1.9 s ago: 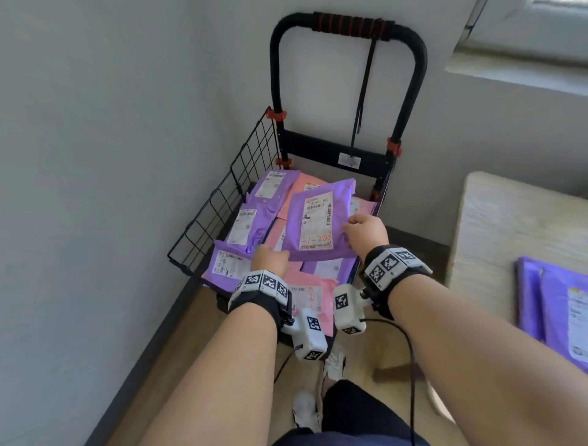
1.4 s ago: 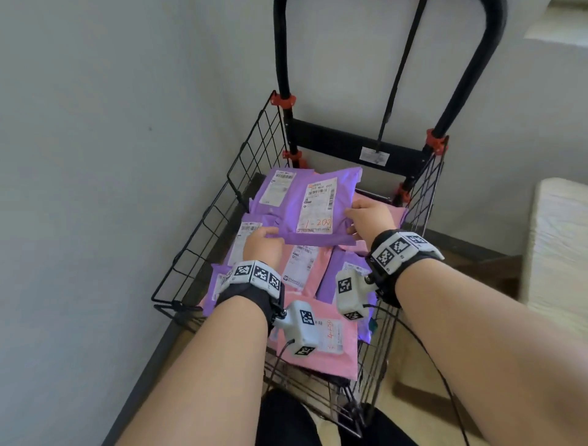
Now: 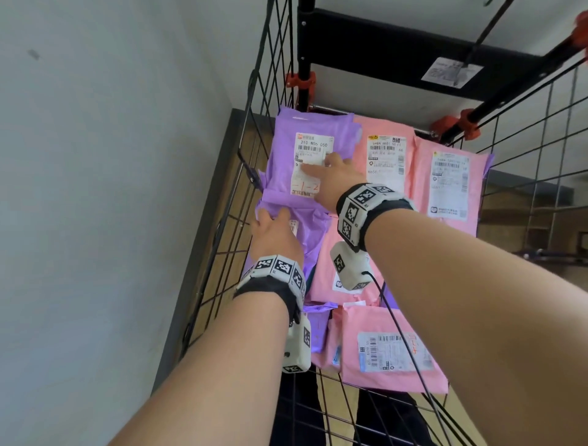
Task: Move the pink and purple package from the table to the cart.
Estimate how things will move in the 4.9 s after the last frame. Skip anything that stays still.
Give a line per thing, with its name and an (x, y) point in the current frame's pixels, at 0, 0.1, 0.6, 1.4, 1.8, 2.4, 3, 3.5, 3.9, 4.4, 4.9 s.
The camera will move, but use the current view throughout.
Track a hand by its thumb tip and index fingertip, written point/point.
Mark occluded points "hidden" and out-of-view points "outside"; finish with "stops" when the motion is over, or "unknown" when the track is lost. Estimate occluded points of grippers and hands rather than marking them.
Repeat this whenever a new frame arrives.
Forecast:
purple mailer with white label: outside outside outside outside outside outside outside outside outside (433, 152) (382, 169)
left hand: (294, 241)/(287, 217) (294, 240)/(289, 217) (297, 242)/(293, 220) (382, 215)/(366, 175) outside outside outside outside outside (405, 197)/(410, 198) (362, 208)/(353, 202)
right hand: (324, 193)/(304, 164) (323, 195)/(303, 166) (323, 205)/(302, 174) (467, 197)/(451, 149) outside outside outside outside outside (508, 182)/(482, 178) (443, 190)/(430, 184)

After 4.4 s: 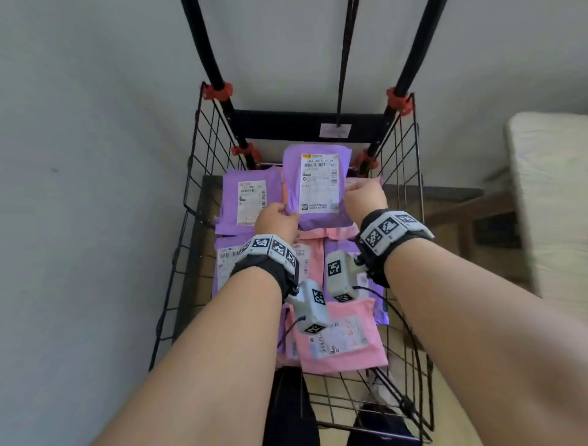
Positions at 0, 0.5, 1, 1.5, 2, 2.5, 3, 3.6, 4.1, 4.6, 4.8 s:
purple mailer with white label: (318, 184) (300, 200) stops
flat purple mailer with white label: outside outside outside outside outside outside outside (438, 161) (348, 184) (358, 201) (361, 202)
left hand: (295, 215)/(297, 215) (283, 229)/(278, 226) (307, 210)/(301, 194) (527, 224)/(507, 197) outside outside outside (396, 187)/(394, 175) (318, 205)/(326, 203) (329, 219)/(341, 216) (333, 216)/(337, 205)
right hand: (353, 194)/(344, 195) (329, 207)/(325, 205) (375, 202)/(362, 194) outside/(569, 229) outside outside outside (481, 184)/(474, 172) (372, 199)/(365, 192) (378, 216)/(376, 206) (382, 215)/(380, 197)

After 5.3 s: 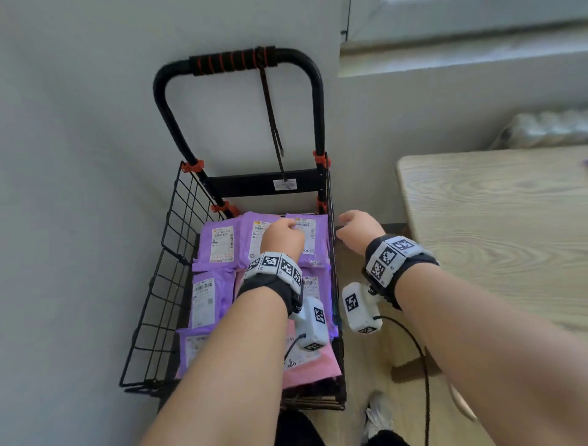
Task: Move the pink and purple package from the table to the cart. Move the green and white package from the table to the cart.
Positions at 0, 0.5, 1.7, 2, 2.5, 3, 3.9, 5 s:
puffy purple mailer with white label: outside outside outside outside outside outside outside (581, 300)
small green mailer with white label: outside outside outside outside outside outside outside (540, 277)
left hand: (292, 229)/(294, 218) (447, 215)/(442, 200) outside outside outside outside outside outside
right hand: (342, 230)/(337, 220) (522, 250)/(521, 229) outside outside outside outside outside outside

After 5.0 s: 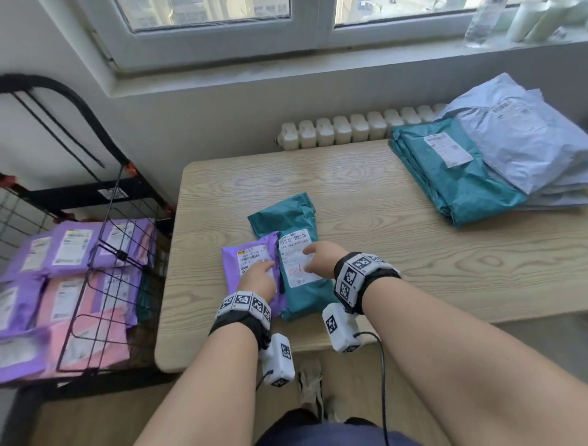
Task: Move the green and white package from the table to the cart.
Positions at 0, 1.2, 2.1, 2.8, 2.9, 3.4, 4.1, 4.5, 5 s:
puffy purple mailer with white label: (251, 267) (210, 267) (48, 282) (63, 300) stops
small green mailer with white label: (295, 255) (325, 240) (325, 240) (325, 240) (325, 240) (325, 240) (325, 240) (313, 246) (298, 254)
left hand: (264, 278)/(273, 261) (181, 290)/(187, 276) outside/(4, 299) (0, 319)/(18, 314) outside/(18, 315) (2, 296)/(23, 279) (146, 252)/(162, 234) (249, 269)/(260, 252) (273, 287)/(273, 291)
right hand: (308, 266)/(304, 250) (223, 275)/(213, 272) (43, 282)/(34, 282) (60, 306)/(63, 302) (62, 303)/(69, 299) (55, 271)/(54, 268) (204, 250)/(200, 245) (311, 250)/(312, 241) (304, 271)/(306, 269)

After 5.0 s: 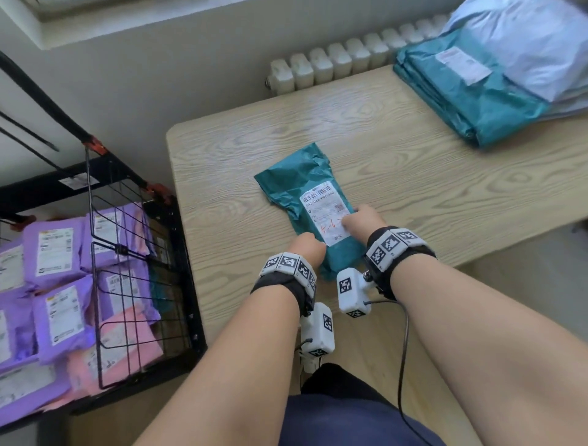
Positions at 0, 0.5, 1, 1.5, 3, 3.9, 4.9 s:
small green mailer with white label: (317, 208) (235, 180) (77, 216) (72, 268) (114, 310) stops
left hand: (318, 244)/(316, 249) (216, 215)/(224, 215) (30, 273)/(42, 276) (15, 319)/(27, 314) (33, 298)/(55, 290) (397, 214)/(404, 206) (471, 100)/(462, 97)
right hand: (348, 222)/(346, 219) (245, 203)/(242, 197) (58, 252)/(57, 246) (53, 295)/(64, 285) (82, 293)/(94, 281) (478, 229)/(468, 226) (505, 96)/(502, 80)

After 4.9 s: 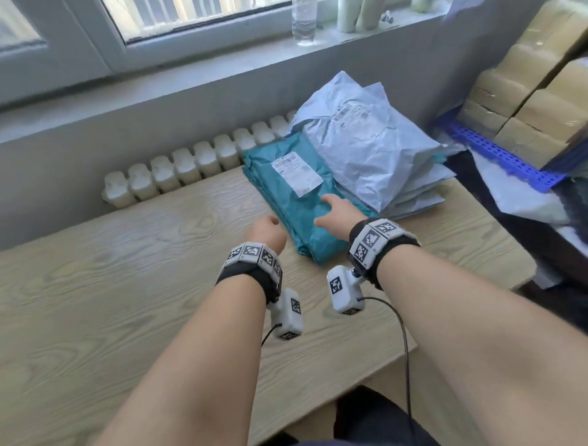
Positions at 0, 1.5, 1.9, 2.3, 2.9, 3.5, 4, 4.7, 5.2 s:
large green mailer with white label: (306, 191) (125, 303) (22, 397) outside outside outside outside outside outside
left hand: (276, 231)/(279, 220) (144, 348)/(148, 337) (30, 397)/(32, 399) (5, 431)/(16, 433) outside outside outside outside outside
right hand: (318, 221)/(322, 198) (179, 308)/(168, 279) (112, 376)/(92, 351) (90, 386)/(84, 359) outside outside outside outside outside

